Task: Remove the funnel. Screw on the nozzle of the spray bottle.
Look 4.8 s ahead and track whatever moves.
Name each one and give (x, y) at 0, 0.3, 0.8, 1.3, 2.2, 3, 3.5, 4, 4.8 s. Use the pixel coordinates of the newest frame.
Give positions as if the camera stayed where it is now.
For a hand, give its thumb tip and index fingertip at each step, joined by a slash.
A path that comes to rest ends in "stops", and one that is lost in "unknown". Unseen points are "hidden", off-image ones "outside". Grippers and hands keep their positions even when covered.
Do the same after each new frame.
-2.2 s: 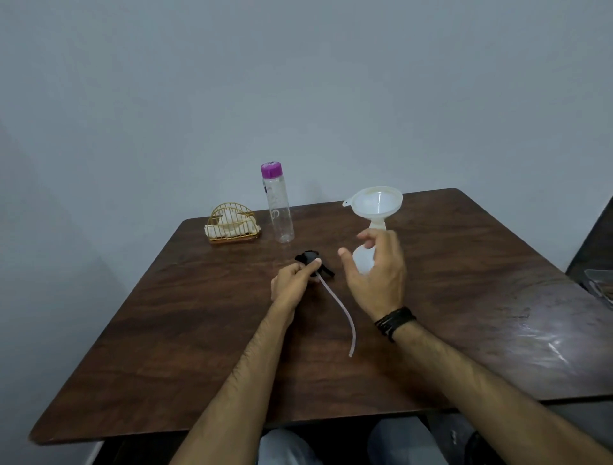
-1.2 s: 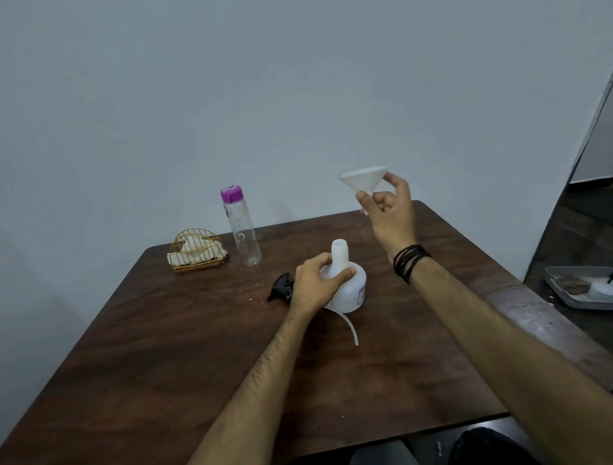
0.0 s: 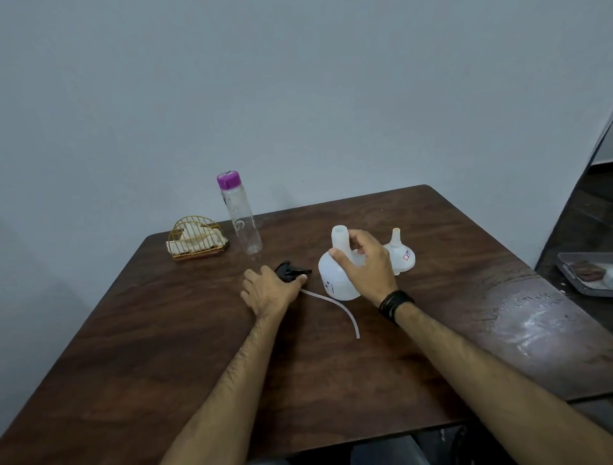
black trigger spray nozzle with tube: (288, 272) (279, 254) (252, 163) (280, 96) (334, 190) (346, 204) (351, 205) (349, 202) (350, 218)
left hand: (304, 274)/(268, 274) (294, 257)/(272, 249) (276, 172)/(249, 164) (293, 114)/(275, 97) (347, 216)/(328, 205) (356, 235)/(336, 220) (362, 232)/(340, 213) (356, 226)/(336, 211) (334, 239)/(346, 230)
right hand: (332, 250)/(341, 240) (330, 253)/(347, 231) (316, 236)/(318, 229) (342, 201)/(336, 197) (327, 238)/(328, 231) (326, 245)/(327, 234) (327, 245)/(331, 239) (327, 247)/(331, 245) (324, 246)/(335, 227)

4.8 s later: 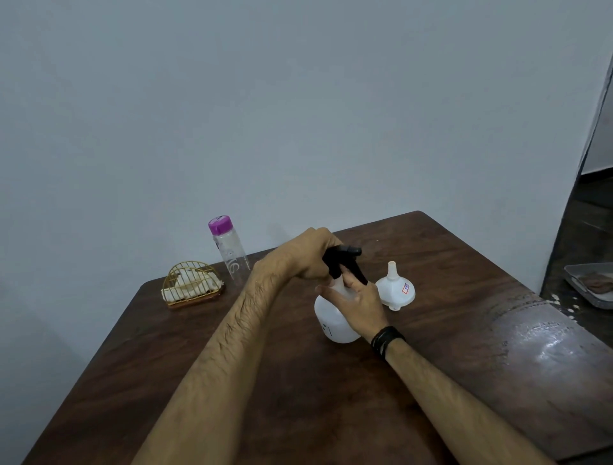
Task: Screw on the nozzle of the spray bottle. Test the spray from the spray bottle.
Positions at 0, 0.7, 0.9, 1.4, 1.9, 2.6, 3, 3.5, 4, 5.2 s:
black trigger spray nozzle with tube: (341, 259) (325, 272) (321, 273) (315, 261) (311, 264) (306, 263) (306, 264) (302, 263) (301, 264) (269, 299)
white plastic spray bottle: (337, 315) (336, 317) (336, 317) (331, 318) (328, 320) (324, 318) (325, 317) (323, 321) (322, 322) (324, 367)
left hand: (327, 280)/(340, 269) (327, 264)/(330, 268) (330, 262)/(330, 249) (317, 258)/(327, 247) (340, 324)/(332, 290) (339, 321)/(321, 298) (339, 321)/(322, 296) (332, 324)/(320, 301) (330, 324)/(319, 303) (338, 365)/(333, 350)
right hand: (318, 287)/(329, 266) (335, 274)/(326, 262) (333, 276)/(324, 264) (327, 271)/(318, 258) (313, 279)/(324, 268) (315, 274)/(320, 271) (316, 273)/(311, 273) (307, 277)/(308, 269) (307, 279)/(303, 277) (258, 317)/(262, 320)

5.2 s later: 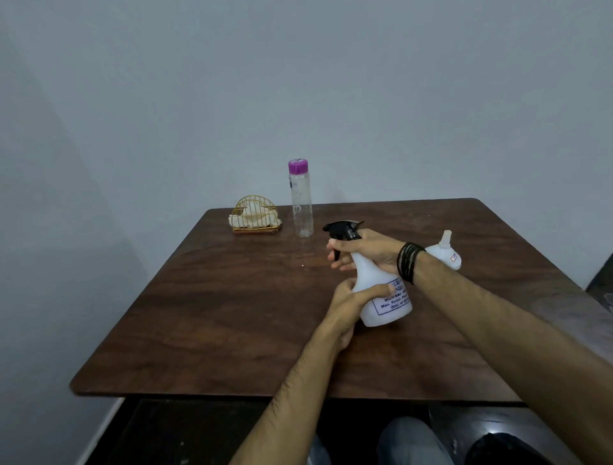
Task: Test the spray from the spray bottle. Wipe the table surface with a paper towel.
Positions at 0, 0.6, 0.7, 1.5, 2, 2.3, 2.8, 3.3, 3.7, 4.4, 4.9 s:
black trigger spray nozzle with tube: (343, 230) (358, 260) (364, 257) (421, 252) (374, 243) (326, 223) (226, 213) (214, 217) (179, 215) stops
white plastic spray bottle: (380, 292) (417, 314) (423, 311) (483, 315) (429, 303) (368, 287) (255, 267) (235, 261) (208, 256) stops
left hand: (395, 291)/(385, 286) (424, 296)/(418, 306) (431, 295)/(423, 302) (498, 302)/(483, 305) (442, 293)/(433, 294) (386, 279)/(362, 275) (279, 260)/(236, 251) (262, 260)/(209, 254) (283, 263)/(276, 244) (263, 246)/(248, 239) (263, 245)/(250, 239)
right hand: (329, 244)/(327, 249) (348, 276)/(356, 284) (353, 273)/(360, 282) (404, 268)/(411, 278) (362, 259)/(364, 269) (315, 242)/(317, 247) (270, 257)/(272, 243) (281, 271)/(283, 253) (288, 260)/(289, 242) (259, 192)/(253, 191) (250, 201)/(251, 198)

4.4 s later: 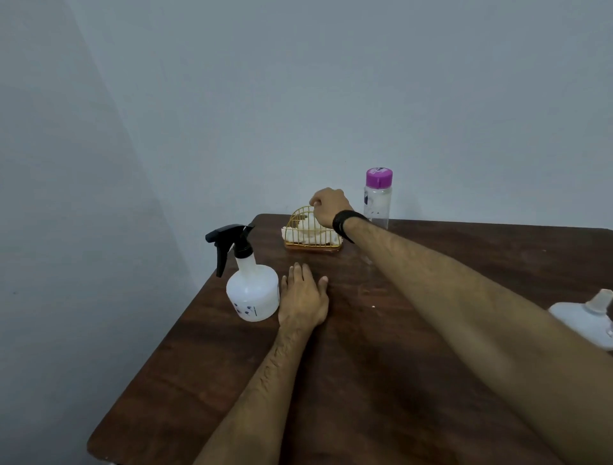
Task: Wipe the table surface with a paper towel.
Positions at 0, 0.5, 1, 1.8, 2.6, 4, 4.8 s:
white paper towel: hidden hidden (314, 217) (324, 190) (375, 285) (486, 346) (413, 323)
left hand: (323, 275)/(303, 262) (323, 273)/(305, 262) (324, 273)/(306, 263) (322, 266)/(307, 257) (360, 274)/(364, 276) (444, 360)/(442, 325) (353, 313)/(343, 291)
right hand: (321, 206)/(313, 204) (309, 215)/(309, 210) (317, 205)/(309, 198) (334, 160)/(326, 164) (383, 269)/(378, 260) (455, 372)/(452, 336) (385, 357)/(383, 340)

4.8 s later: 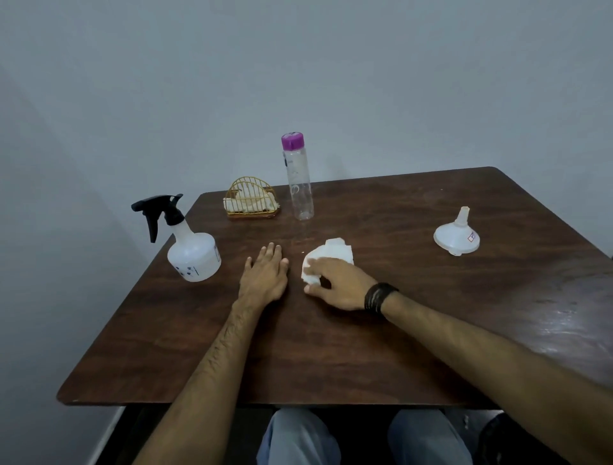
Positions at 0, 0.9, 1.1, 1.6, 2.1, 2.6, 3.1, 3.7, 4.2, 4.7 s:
white paper towel: (329, 256) (316, 237) (311, 240) (297, 266) (298, 238) (324, 292) (342, 255) (329, 242) (329, 225) (308, 236)
right hand: (307, 285)/(308, 274) (319, 241)/(308, 221) (323, 233)/(314, 229) (300, 263)/(294, 262) (296, 237)/(295, 235) (322, 291)/(320, 289) (349, 254)/(340, 254) (330, 242)/(326, 239) (328, 226)/(327, 225) (308, 234)/(305, 232)

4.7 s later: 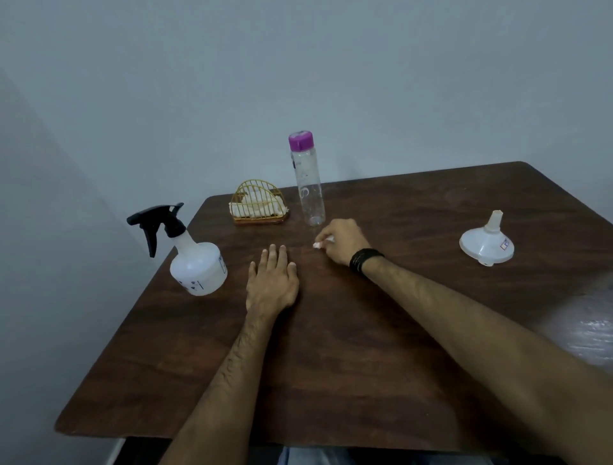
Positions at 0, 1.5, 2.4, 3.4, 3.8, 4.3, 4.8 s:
white paper towel: (320, 244) (322, 294) (315, 232) (414, 253) (370, 328) (369, 259) (388, 292)
left hand: (291, 260)/(281, 243) (295, 267)/(280, 250) (291, 264)/(281, 246) (295, 267)/(280, 251) (298, 267)/(280, 252) (313, 272)/(285, 257) (359, 273)/(330, 254)
right hand: (320, 243)/(317, 241) (319, 299)/(314, 296) (316, 234)/(311, 228) (412, 255)/(411, 251) (365, 327)/(361, 325) (372, 263)/(365, 260) (386, 287)/(378, 281)

